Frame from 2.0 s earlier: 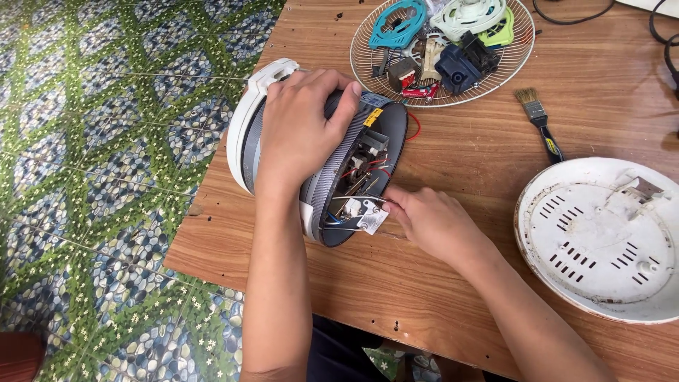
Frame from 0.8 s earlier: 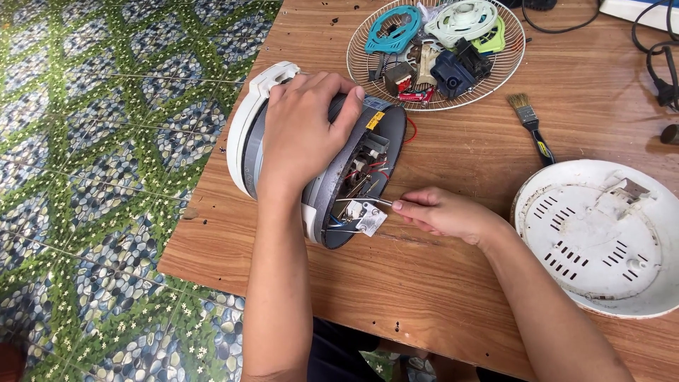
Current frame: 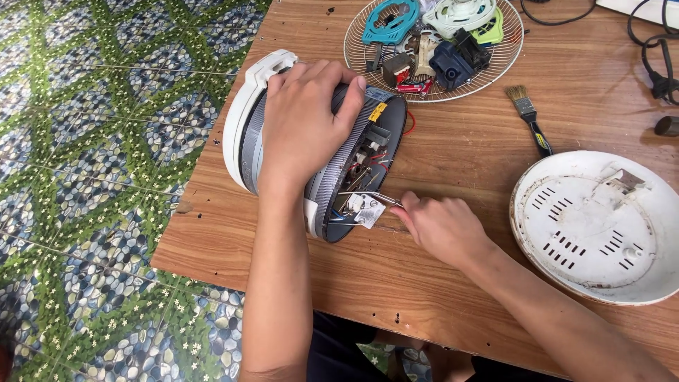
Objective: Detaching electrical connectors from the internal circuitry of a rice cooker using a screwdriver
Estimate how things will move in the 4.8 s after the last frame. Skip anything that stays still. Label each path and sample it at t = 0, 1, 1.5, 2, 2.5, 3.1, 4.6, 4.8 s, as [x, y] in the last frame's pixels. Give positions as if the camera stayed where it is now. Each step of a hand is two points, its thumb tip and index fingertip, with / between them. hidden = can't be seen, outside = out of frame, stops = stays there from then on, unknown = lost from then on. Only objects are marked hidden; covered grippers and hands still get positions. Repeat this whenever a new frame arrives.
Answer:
grey and white rice cooker: [313, 146] [308, 150] [310, 151] [311, 152] [311, 152] [314, 138] [312, 132] [311, 133]
clear-handled tester screwdriver: [390, 201] [386, 201] [398, 194] [389, 202] [397, 210] [403, 195] [403, 201] [405, 202]
right hand: [397, 209]/[417, 213] [391, 206]/[403, 222] [413, 203]/[416, 209] [402, 213]/[406, 218] [405, 232]/[404, 211] [430, 198]/[413, 194] [430, 209]/[410, 197] [421, 212]/[410, 201]

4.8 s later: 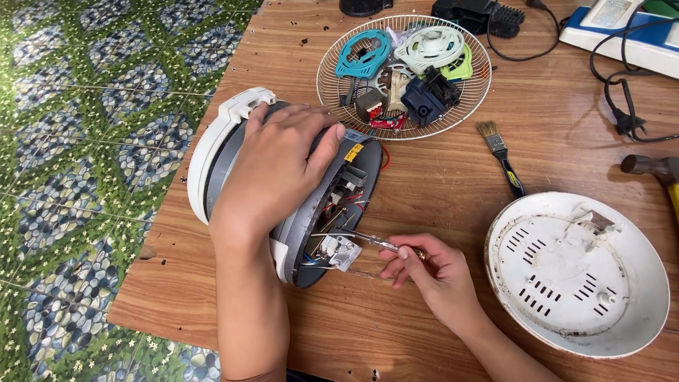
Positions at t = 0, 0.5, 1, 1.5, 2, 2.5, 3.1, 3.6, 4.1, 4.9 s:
clear-handled tester screwdriver: [384, 244] [389, 233] [388, 236] [378, 255] [374, 252] [373, 252] [419, 227] [423, 231] [432, 231] [447, 232]
left hand: [339, 130]/[332, 132] [339, 124]/[332, 122] [334, 123]/[330, 128] [333, 125]/[331, 129] [333, 126]/[330, 131] [335, 125]/[332, 129] [343, 132]/[327, 112] [410, 177]/[407, 191] [401, 170]/[358, 199] [433, 199]/[424, 200]
right hand: [401, 255]/[389, 242] [404, 245]/[401, 234] [404, 248]/[401, 238] [381, 276]/[388, 263] [382, 273]/[387, 267] [380, 272]/[385, 269] [420, 245]/[434, 236] [419, 255]/[435, 238] [424, 252]/[444, 237] [437, 250]/[462, 237]

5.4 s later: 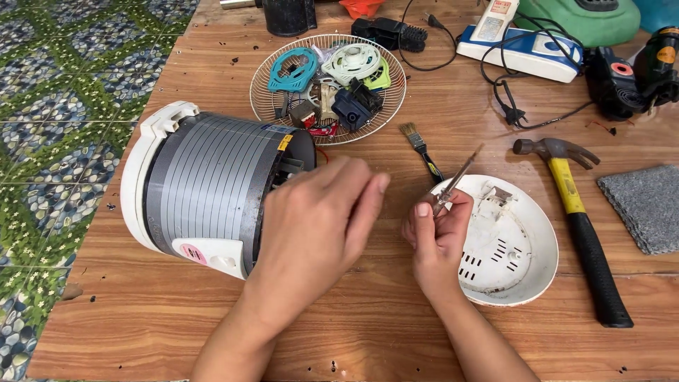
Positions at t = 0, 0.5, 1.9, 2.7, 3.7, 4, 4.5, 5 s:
left hand: [377, 177]/[361, 197] [411, 212]/[410, 203] [403, 212]/[401, 207] [417, 215]/[414, 202] [421, 218]/[420, 208] [420, 216]/[419, 208] [419, 216]/[417, 208] [422, 210]/[422, 201]
right hand: [418, 209]/[439, 197] [443, 200]/[437, 177] [430, 198]/[423, 191] [439, 195]/[434, 191] [443, 196]/[439, 194] [441, 197]/[439, 195] [446, 195]/[442, 194] [447, 193]/[442, 190]

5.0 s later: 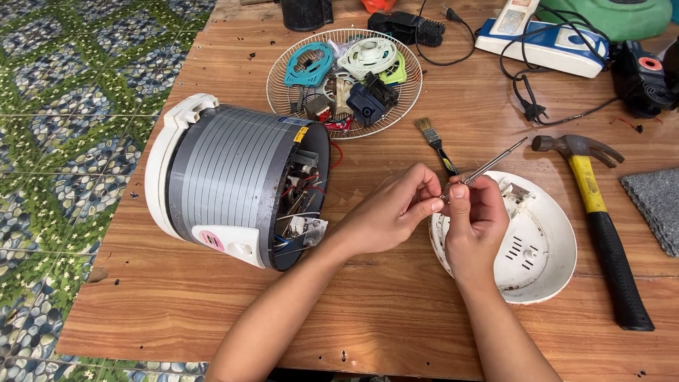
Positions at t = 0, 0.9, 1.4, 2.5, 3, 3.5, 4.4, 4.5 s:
right hand: [460, 187]/[456, 185] [465, 186]/[463, 179] [459, 188]/[460, 186] [469, 188]/[470, 182] [459, 189]/[462, 185] stops

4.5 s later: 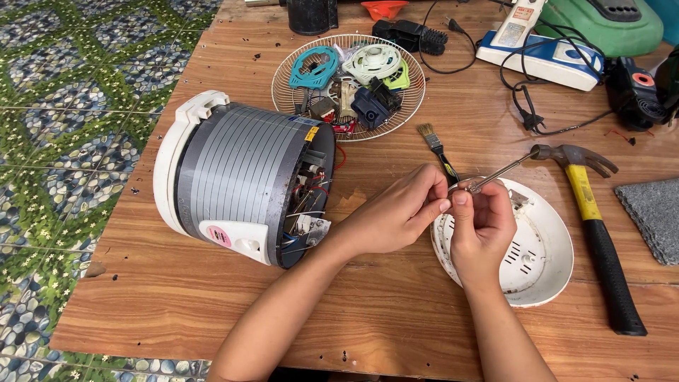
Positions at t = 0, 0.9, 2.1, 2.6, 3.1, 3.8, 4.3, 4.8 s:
clear-handled tester screwdriver: [482, 184] [482, 183] [492, 182] [470, 182] [468, 183] [484, 184] [484, 182] [478, 181]
left hand: [438, 203]/[438, 197] [439, 203]/[440, 193] [447, 197]/[447, 195] [437, 209]/[434, 208] [434, 211]/[440, 199] [446, 214]/[443, 203] stops
right hand: [464, 193]/[465, 189] [468, 193]/[469, 189] [477, 189]/[481, 184] [454, 191]/[459, 187] [454, 191]/[458, 186] [468, 193]/[470, 190] [471, 192]/[471, 188] [464, 193]/[465, 190]

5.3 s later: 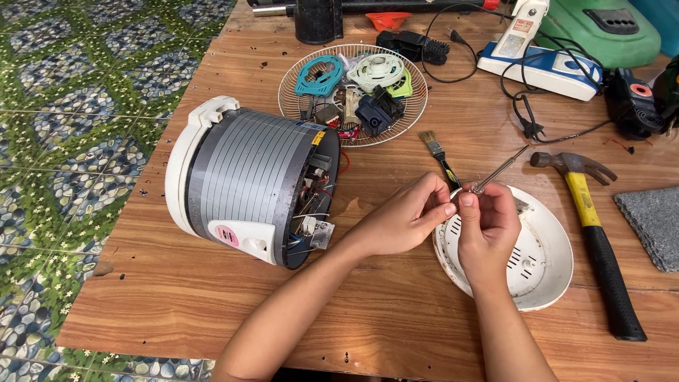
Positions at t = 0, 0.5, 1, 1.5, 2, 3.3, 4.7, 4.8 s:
right hand: [468, 195]/[470, 187] [470, 195]/[471, 187] [460, 198]/[460, 191] [460, 198]/[462, 190] [463, 199]/[462, 193] [477, 190]/[480, 194] stops

